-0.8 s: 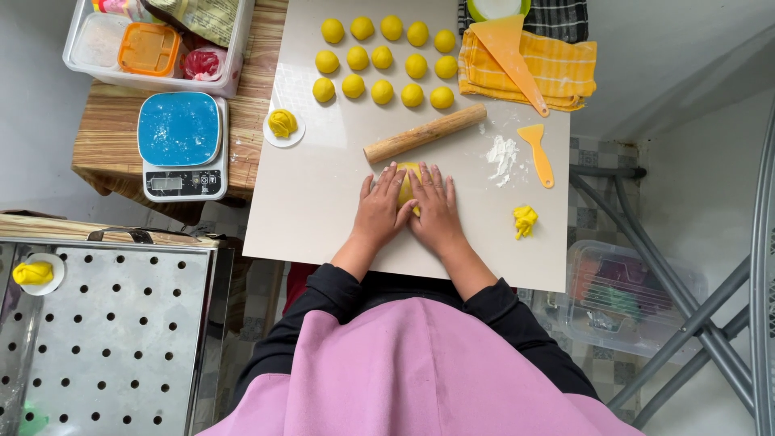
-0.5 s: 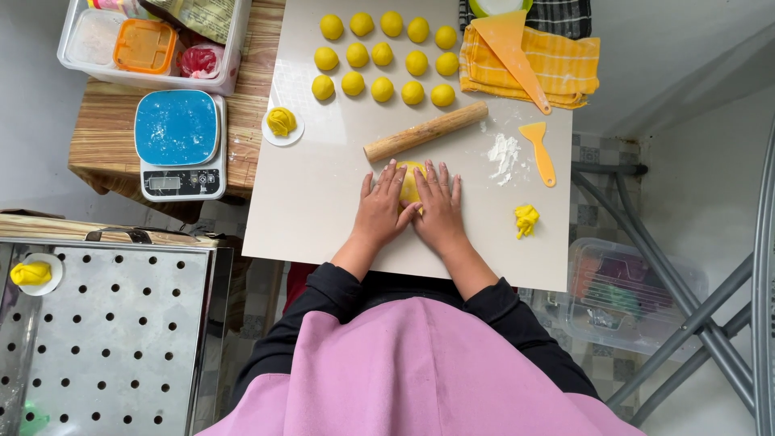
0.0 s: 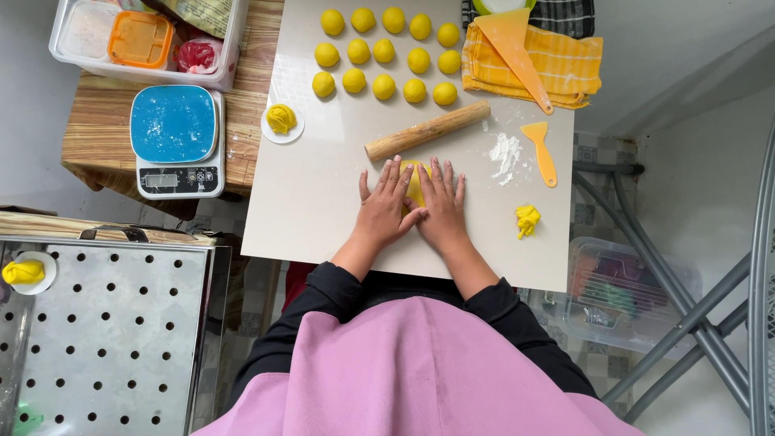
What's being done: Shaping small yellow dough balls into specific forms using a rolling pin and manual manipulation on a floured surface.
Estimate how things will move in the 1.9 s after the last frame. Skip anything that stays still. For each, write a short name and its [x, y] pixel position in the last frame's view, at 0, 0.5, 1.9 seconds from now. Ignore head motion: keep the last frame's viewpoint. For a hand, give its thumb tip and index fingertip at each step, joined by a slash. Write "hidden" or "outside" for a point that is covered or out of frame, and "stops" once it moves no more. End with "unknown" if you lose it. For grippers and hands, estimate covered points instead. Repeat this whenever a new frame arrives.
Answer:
left hand: [427, 211]/[412, 166] [428, 213]/[412, 167] [414, 224]/[393, 181]
right hand: [401, 201]/[419, 167] [402, 197]/[423, 165] [417, 221]/[440, 187]

